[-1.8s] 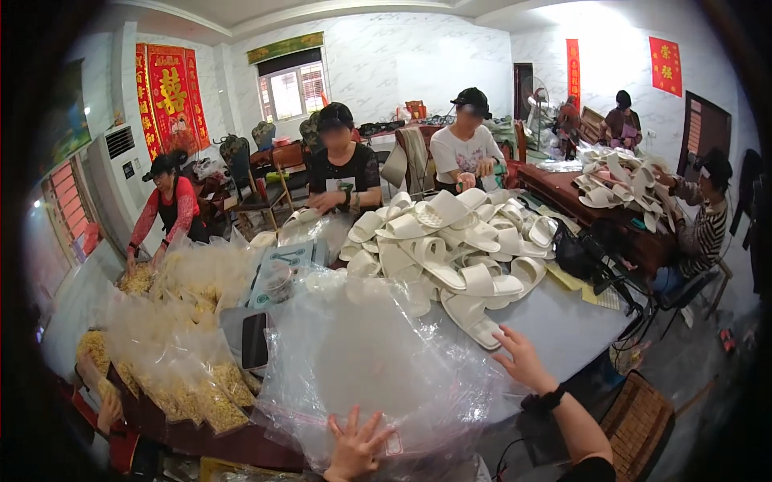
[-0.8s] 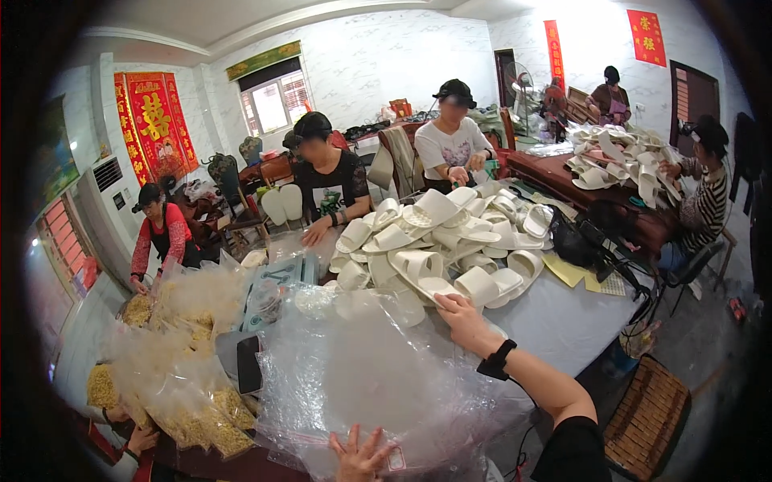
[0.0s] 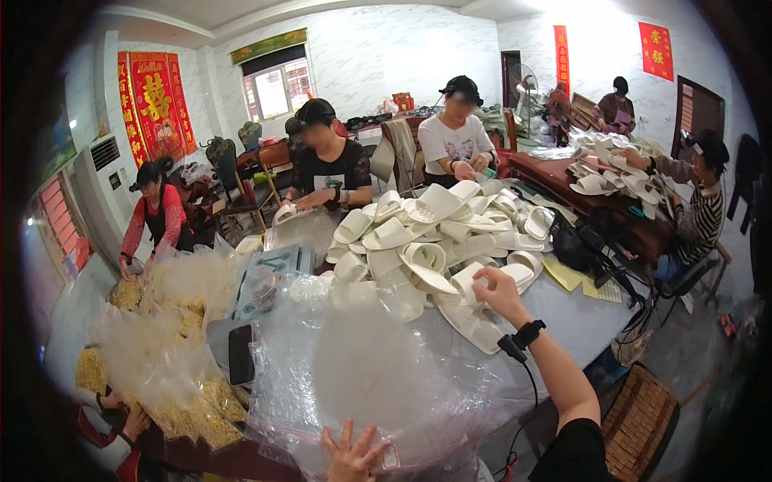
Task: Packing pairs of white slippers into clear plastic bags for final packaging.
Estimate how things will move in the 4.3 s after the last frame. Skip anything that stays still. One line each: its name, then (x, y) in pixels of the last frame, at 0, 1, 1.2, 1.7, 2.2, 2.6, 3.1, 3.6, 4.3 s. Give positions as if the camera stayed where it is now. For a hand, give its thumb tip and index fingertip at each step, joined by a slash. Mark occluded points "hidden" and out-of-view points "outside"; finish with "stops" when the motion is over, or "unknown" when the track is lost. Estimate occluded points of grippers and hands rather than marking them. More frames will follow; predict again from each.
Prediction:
white slipper: (485, 280) (473, 309) (470, 299) (499, 283) (543, 307) (493, 316) (493, 321) (504, 310) (534, 309)
left hand: (392, 468)/(388, 439) (345, 441)/(355, 418) (340, 434)/(350, 406) (368, 419)/(371, 378) (389, 352)/(390, 324) (395, 357)/(392, 332) (385, 367)/(382, 343) (377, 344)/(379, 331) (389, 355)/(397, 317)
right hand: (475, 288)/(477, 280) (483, 315)/(480, 304) (490, 302)/(484, 286) (515, 295)/(504, 286) (555, 315)/(551, 298) (509, 321)/(503, 306) (507, 329)/(504, 314) (521, 320)/(518, 303) (546, 322)/(546, 304)

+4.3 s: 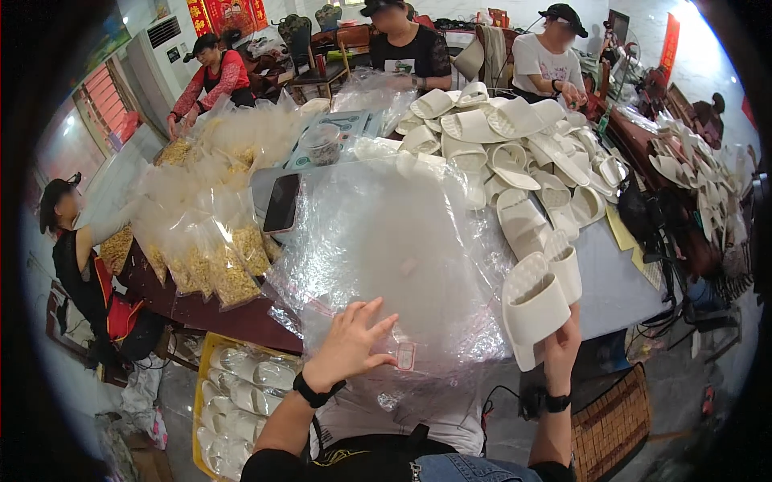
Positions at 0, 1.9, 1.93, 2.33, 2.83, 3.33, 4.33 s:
white slipper: (533, 308) (476, 408) (471, 404) (457, 361) (434, 304) (406, 246) (408, 265)
white slipper: (562, 265) (486, 348) (482, 347) (490, 322) (479, 286) (457, 242) (464, 258)
clear plastic bag: (401, 271) (417, 273) (419, 274) (417, 278) (418, 284) (425, 281) (434, 276)
left hand: (389, 355)/(397, 317) (407, 303)/(410, 297) (409, 304)/(412, 298) (416, 338)/(431, 319) (431, 356)/(458, 343) (435, 376)/(449, 357) (386, 323)/(385, 320)
right hand: (545, 322)/(545, 304) (512, 406)/(499, 391) (507, 404)/(494, 390) (481, 368)/(477, 358) (455, 328)/(456, 316) (432, 269)/(432, 260) (492, 326)/(508, 298)

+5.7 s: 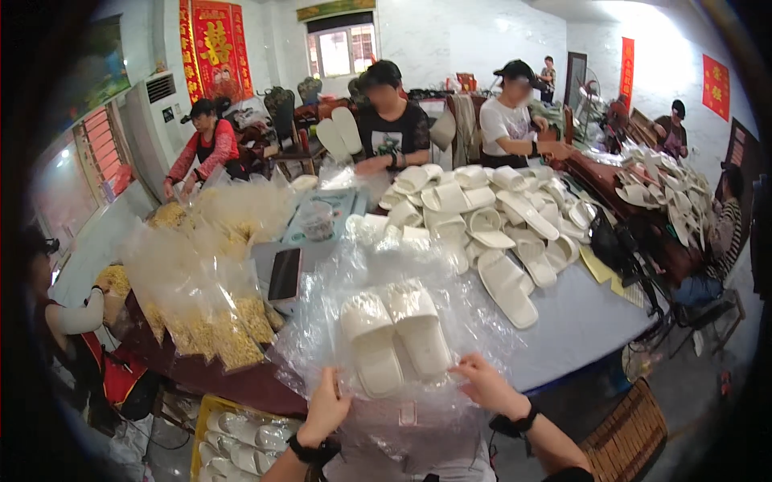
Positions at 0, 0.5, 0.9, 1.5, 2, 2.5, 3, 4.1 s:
left hand: (350, 391)/(338, 376) (368, 473)/(367, 470) (374, 480)/(375, 475) (376, 475)/(378, 477) (373, 474)/(372, 480) (369, 474)/(370, 481) (376, 465)/(376, 469) (412, 456)/(416, 456)
right hand: (463, 385)/(455, 369) outside outside outside outside outside outside outside

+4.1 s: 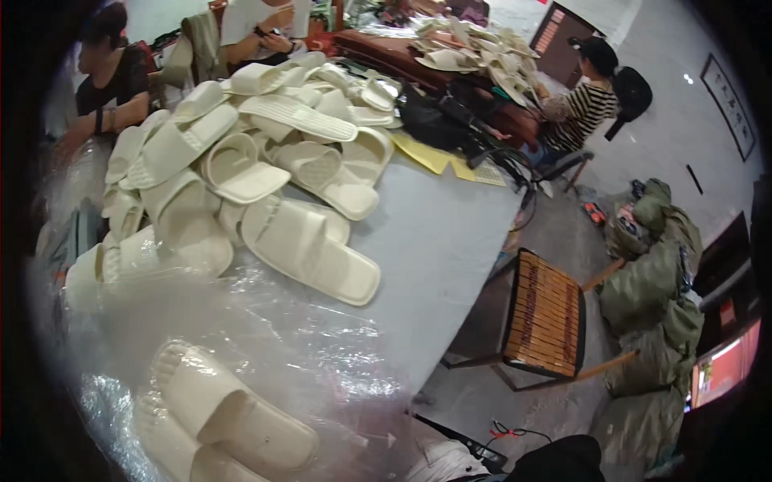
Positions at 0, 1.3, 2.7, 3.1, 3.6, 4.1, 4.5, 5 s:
white slipper: (181, 452) (181, 452) (225, 445) (221, 438) (221, 444) (219, 443) (218, 443) (222, 448)
white slipper: (229, 407) (229, 407) (249, 387) (245, 379) (247, 387) stops
clear plastic bag: (217, 416) (217, 416) (244, 406) (239, 398) (241, 404) stops
left hand: (359, 465)/(359, 459) outside (272, 481)/(247, 462) (272, 478)/(244, 459) (275, 481)/(248, 463) stops
right hand: outside (463, 426)/(456, 429) (349, 386)/(324, 353) (348, 381)/(322, 346) (349, 386)/(324, 354) stops

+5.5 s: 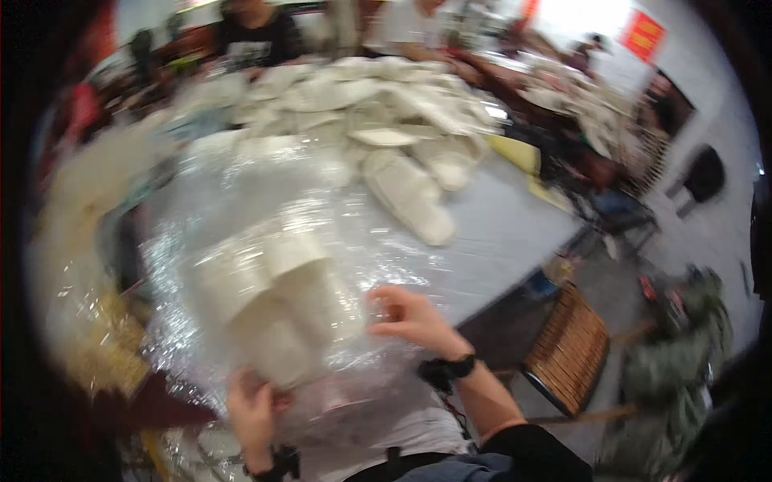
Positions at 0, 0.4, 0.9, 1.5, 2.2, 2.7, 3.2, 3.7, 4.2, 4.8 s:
clear plastic bag: (287, 305) (286, 301) (286, 303) (286, 303) (284, 303) (284, 303) (291, 305) (284, 301) (292, 310) (276, 316)
left hand: (269, 385)/(253, 365) (260, 382)/(246, 361) (256, 383)/(247, 369) (256, 385)/(242, 365) (256, 385)/(242, 367) (257, 385)/(245, 366) (265, 385)/(259, 371) (267, 383)/(255, 363) (260, 387)/(246, 360) (216, 390)/(252, 360)
right hand: (376, 330)/(375, 298) (369, 334)/(372, 300) (368, 337)/(370, 303) (367, 338)/(371, 303) (369, 338)/(371, 303) (369, 339)/(372, 304) (377, 336)/(379, 302) (372, 328)/(374, 301) (380, 323)/(390, 307) (354, 327)/(338, 312)

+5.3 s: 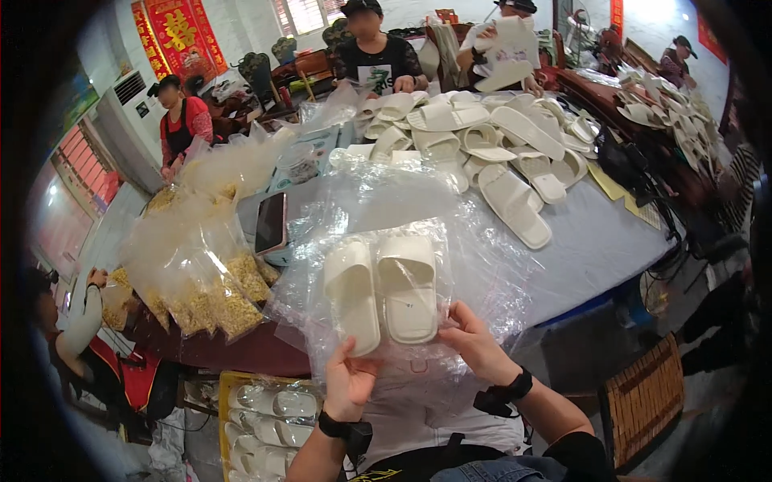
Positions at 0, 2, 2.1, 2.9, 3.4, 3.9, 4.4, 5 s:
white slipper: (351, 293) (181, 455) (185, 462) outside outside outside outside hidden
white slipper: (409, 287) (193, 422) (196, 431) outside outside outside outside hidden
clear plastic bag: (381, 296) (189, 441) (191, 448) outside outside outside outside hidden
left hand: (347, 335)/(365, 326) (209, 470)/(213, 449) (212, 475)/(215, 457) outside outside outside outside outside/(305, 474)
right hand: (441, 330)/(435, 316) (463, 308)/(455, 285) (462, 308)/(454, 284) (463, 306)/(454, 284) (461, 309)/(450, 286) (462, 308)/(452, 287) (464, 309)/(456, 285) (446, 332)/(439, 307)

